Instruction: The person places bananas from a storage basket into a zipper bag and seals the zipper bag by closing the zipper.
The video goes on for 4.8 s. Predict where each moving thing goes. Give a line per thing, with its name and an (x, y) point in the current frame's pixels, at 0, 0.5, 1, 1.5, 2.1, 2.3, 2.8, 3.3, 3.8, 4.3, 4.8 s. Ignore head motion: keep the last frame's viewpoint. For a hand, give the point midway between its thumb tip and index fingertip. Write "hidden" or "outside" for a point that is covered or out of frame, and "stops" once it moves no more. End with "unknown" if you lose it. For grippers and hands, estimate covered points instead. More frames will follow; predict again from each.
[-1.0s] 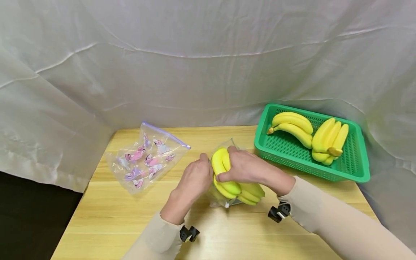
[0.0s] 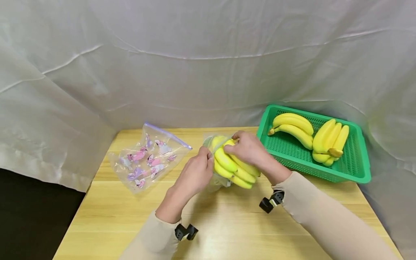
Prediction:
zipper bag with green cartoon print: (218, 168) (218, 172) (219, 171) (233, 169) (231, 164) (231, 159) (230, 168) (229, 167) (234, 169) (237, 170) (240, 170)
bunch of yellow bananas: (233, 165) (225, 168) (223, 170) (225, 157) (224, 153) (226, 151) (222, 161) (221, 161) (228, 164) (229, 167) (241, 166)
left hand: (212, 159) (199, 157) (202, 157) (202, 155) (201, 146) (201, 145) (201, 155) (200, 153) (209, 154) (214, 141) (214, 139)
right hand: (228, 145) (238, 146) (236, 168) (256, 150) (258, 139) (263, 133) (252, 144) (254, 142) (259, 135) (261, 134) (267, 171)

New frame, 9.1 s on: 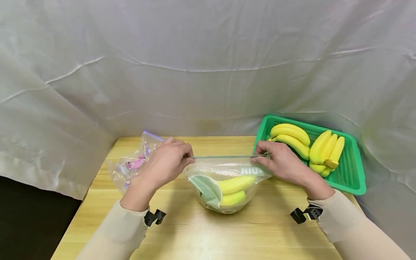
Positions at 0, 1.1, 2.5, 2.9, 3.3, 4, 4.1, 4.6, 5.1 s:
bunch of yellow bananas: (231, 188) (230, 188) (237, 193) (237, 191) (236, 189) (235, 182) stops
left hand: (194, 161) (224, 158) (253, 157) (250, 154) (241, 152) (229, 147) (228, 146) (224, 147) (220, 147)
right hand: (255, 160) (260, 157) (264, 160) (257, 157) (261, 156) (259, 152) (260, 152) stops

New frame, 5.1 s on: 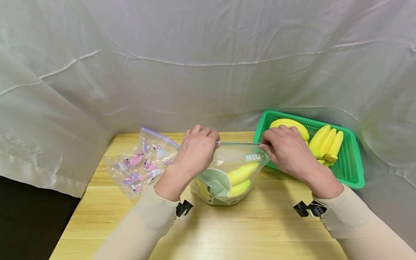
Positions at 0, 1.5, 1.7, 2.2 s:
left hand: (220, 143) (196, 141) (192, 142) (186, 139)
right hand: (263, 147) (268, 146) (269, 145) (270, 142)

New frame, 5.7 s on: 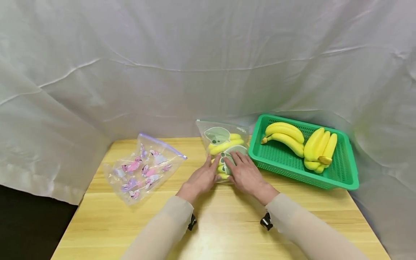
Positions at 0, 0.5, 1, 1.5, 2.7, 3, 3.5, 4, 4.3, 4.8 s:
purple-zip bag with pink cartoon print: (142, 170) (142, 170) (142, 170) (147, 172) (159, 183) (165, 187) (160, 196) (159, 196) (162, 194) (185, 174)
left hand: (222, 165) (213, 167) (174, 162) (178, 175) (186, 178) (192, 187) (189, 195) (185, 197) (184, 189) (165, 165)
right hand: (227, 167) (225, 168) (224, 162) (225, 160) (222, 159) (221, 163) (222, 177) (217, 187) (205, 190) (217, 177)

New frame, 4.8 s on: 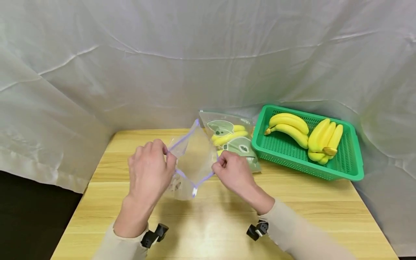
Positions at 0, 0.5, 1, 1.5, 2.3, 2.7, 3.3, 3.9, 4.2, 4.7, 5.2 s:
purple-zip bag with pink cartoon print: (187, 163) (199, 166) (201, 168) (201, 165) (207, 171) (209, 172) stops
left hand: (167, 154) (182, 156) (169, 157) (170, 148) (175, 156) (179, 157) (184, 158) stops
right hand: (220, 167) (229, 163) (244, 159) (239, 162) (245, 153) (245, 152) (245, 152) (246, 153) (243, 151) (243, 147) (266, 138)

